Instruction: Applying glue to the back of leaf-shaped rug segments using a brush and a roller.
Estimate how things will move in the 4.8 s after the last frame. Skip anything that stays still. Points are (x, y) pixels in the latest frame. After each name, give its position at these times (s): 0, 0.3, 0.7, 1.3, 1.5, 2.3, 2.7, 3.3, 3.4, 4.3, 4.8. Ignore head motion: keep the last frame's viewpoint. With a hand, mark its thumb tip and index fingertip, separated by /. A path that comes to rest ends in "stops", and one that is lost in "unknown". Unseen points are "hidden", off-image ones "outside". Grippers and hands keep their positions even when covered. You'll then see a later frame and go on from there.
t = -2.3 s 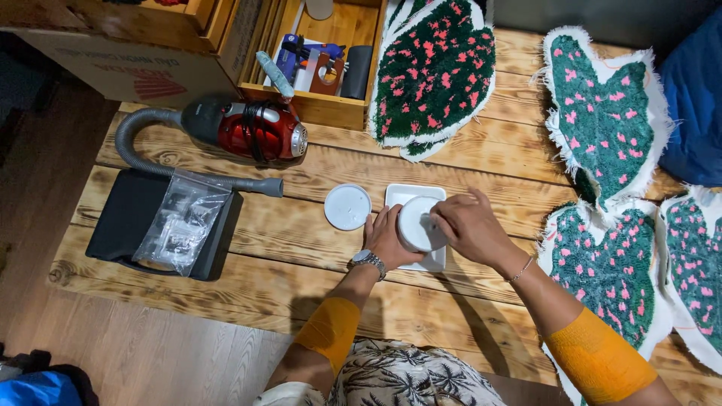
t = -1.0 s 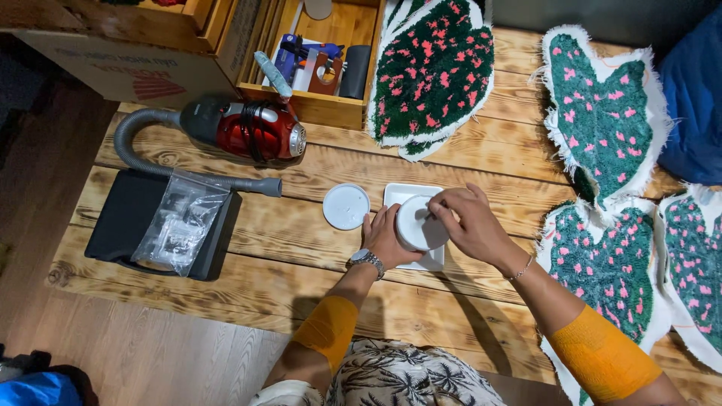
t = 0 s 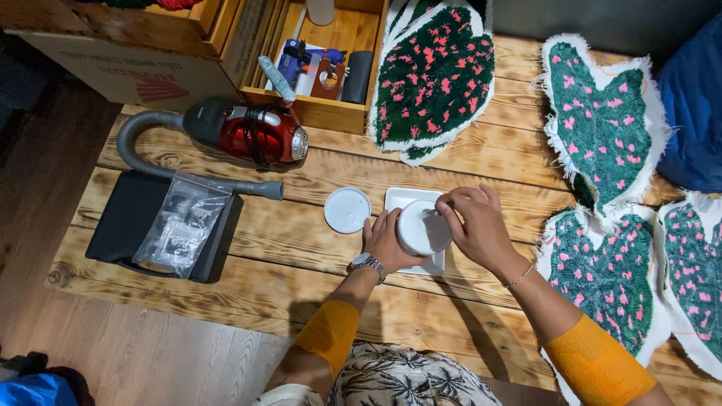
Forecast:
thin dark-handled brush: (435, 215) (431, 214) (431, 223) (432, 222) (432, 214) (429, 216) (439, 215) (419, 226) (425, 206) (445, 214) (437, 207)
left hand: (424, 264)/(400, 210) (423, 263)/(400, 209) (422, 263)/(400, 210) (421, 263)/(398, 210) (421, 264)/(399, 211) (419, 265)/(398, 210) (422, 265)/(399, 211) (423, 264)/(400, 210) (422, 263)/(399, 210) (414, 259)/(383, 201) (430, 215)/(440, 188)
right hand: (443, 209)/(441, 207) (440, 211)/(438, 209) (436, 228)/(435, 221) (437, 224)/(437, 218) (440, 211)/(438, 210) (438, 216)/(434, 215) (445, 213)/(444, 209) (426, 230)/(423, 227) (433, 210)/(432, 204) (460, 205)/(458, 201) (449, 212)/(438, 189)

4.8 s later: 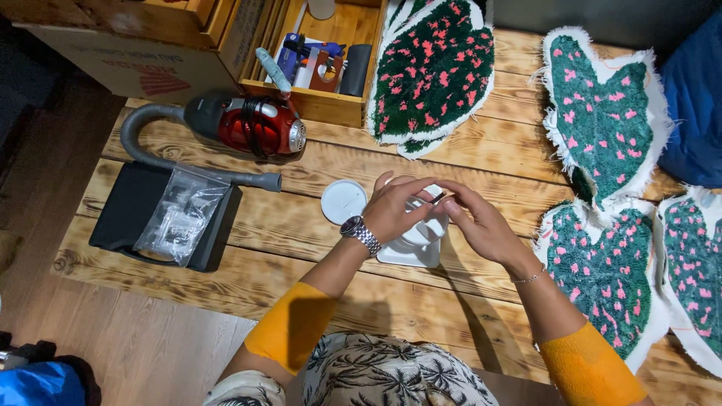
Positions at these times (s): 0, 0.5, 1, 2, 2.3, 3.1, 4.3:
thin dark-handled brush: (435, 201) (420, 204) (420, 216) (424, 209) (428, 210) (428, 207) (420, 207)
left hand: (429, 208)/(438, 182) (422, 199)/(421, 195) (423, 213)/(423, 209) (435, 214)/(435, 211) (430, 213)/(429, 212) (429, 207)/(430, 206) (430, 210)/(428, 211)
right hand: (446, 205)/(436, 183) (422, 260)/(438, 204) (413, 253)/(426, 211) stops

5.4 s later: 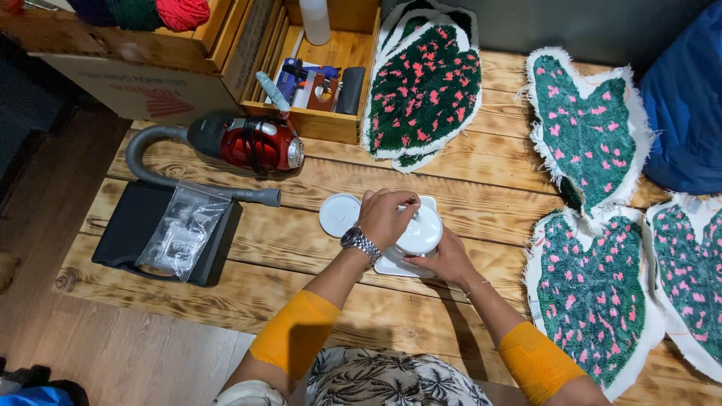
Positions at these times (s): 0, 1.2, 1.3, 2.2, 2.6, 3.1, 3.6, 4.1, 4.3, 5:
thin dark-handled brush: (412, 211) (428, 218) (422, 218) (417, 230) (414, 225) (429, 213) (413, 224) (419, 208) (433, 206) (371, 163)
left hand: (417, 208)/(416, 205) (410, 265)/(394, 205) (414, 266)/(400, 206) (413, 262)/(395, 209) (413, 261)/(397, 209) (404, 262)/(386, 219) (397, 278)/(380, 241) (393, 276)/(376, 239) (391, 277)/(375, 231) (353, 251)/(342, 200)
right hand: (407, 262)/(419, 221) (430, 222)/(426, 217) (425, 210)/(426, 211) (421, 234)/(418, 231) (417, 226)/(414, 223) (429, 215)/(432, 212) (415, 225)/(412, 224) (420, 206)/(418, 203) (435, 208)/(432, 200) (437, 265)/(436, 260)

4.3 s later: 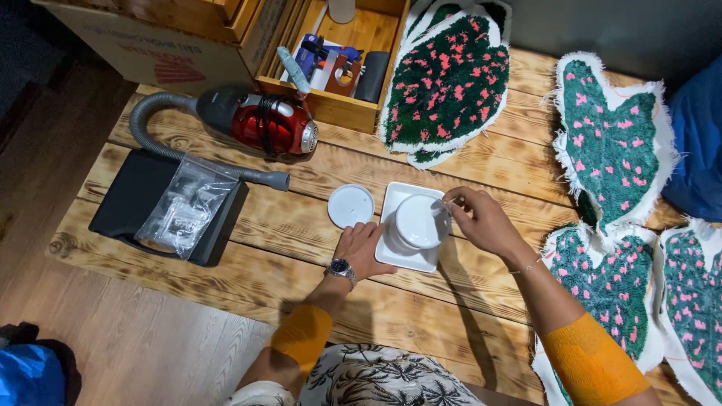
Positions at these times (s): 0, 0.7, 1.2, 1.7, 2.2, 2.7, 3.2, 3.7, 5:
white plastic glue tub: (419, 223) (429, 234) (405, 206) (369, 179) (360, 176) (366, 170) stops
white rectangular tray: (410, 228) (419, 236) (397, 212) (366, 189) (358, 186) (364, 181) stops
round white lid: (351, 206) (347, 215) (300, 230) stops
thin dark-handled brush: (444, 204) (383, 144) stops
paint roller with red handle: (294, 70) (294, 70) (294, 70) (294, 70) (294, 70) (320, 86) (307, 81) outside (624, 228)
left hand: (394, 273)/(381, 224) (356, 243)/(350, 189) (307, 258)/(300, 203) (304, 215)/(295, 178) (292, 110)/(280, 95) (313, 97)/(309, 95) (307, 92)/(307, 93) (356, 33)/(356, 36) (542, 222)/(538, 219)
right hand: (449, 207)/(447, 199) (440, 263)/(439, 257) (418, 236)/(416, 229) (387, 213)/(388, 197) (380, 213)/(380, 198) (418, 226)/(421, 213) (413, 241)/(416, 228) (437, 221)/(443, 205) (599, 289)/(588, 291)

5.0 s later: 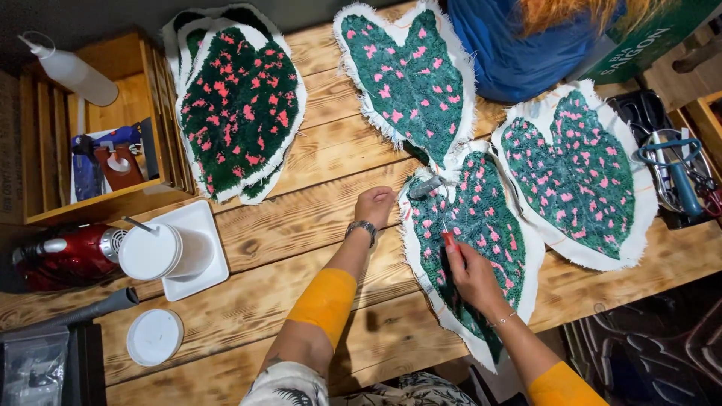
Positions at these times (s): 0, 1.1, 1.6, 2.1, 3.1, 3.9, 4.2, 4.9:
paint roller with red handle: (426, 187) (417, 204) (417, 185) (434, 214) (417, 192) (419, 206) (437, 249) (606, 272)
left hand: (394, 194)/(393, 192) (395, 197)/(395, 201) (394, 199)/(394, 202) (393, 201)/(394, 203) stops
right hand: (451, 249)/(449, 252) (448, 265)/(449, 268) (441, 247)/(443, 248) (455, 277)/(440, 286) (431, 248)/(418, 260) (440, 260)/(429, 276) (473, 313)/(460, 329) (541, 328)/(553, 339)

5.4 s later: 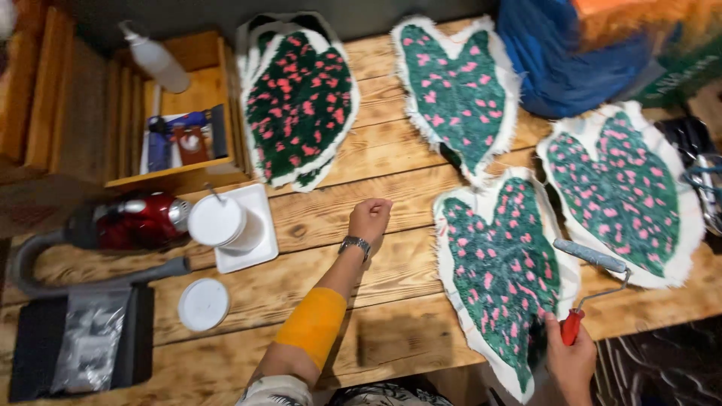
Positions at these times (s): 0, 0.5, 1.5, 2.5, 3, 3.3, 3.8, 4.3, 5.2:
thin dark-handled brush: (214, 194) (214, 194) (137, 227) (94, 224) (73, 230) (74, 231) (84, 227) (79, 234) (80, 235)
paint roller with red handle: (590, 255) (323, 209) (170, 200) (193, 209) (198, 209) (178, 206) (166, 209) (194, 221) (177, 228)
green and pink leaf rug: (503, 271) (446, 244) stops
left hand: (389, 203)/(388, 206) (203, 214)/(182, 203) (137, 201)/(136, 194) (98, 187)/(97, 178) (72, 183)/(75, 178) (80, 183)/(80, 179) (96, 183)/(95, 177) (80, 179)/(80, 173) (89, 181)/(88, 176)
right hand: (550, 315)/(553, 338) (353, 271)/(372, 280) (242, 221)/(265, 235) (254, 225)/(283, 240) (259, 224)/(286, 240) (247, 225)/(276, 244) (237, 226)/(265, 244) (255, 234)/(285, 249) (242, 241)/(274, 256)

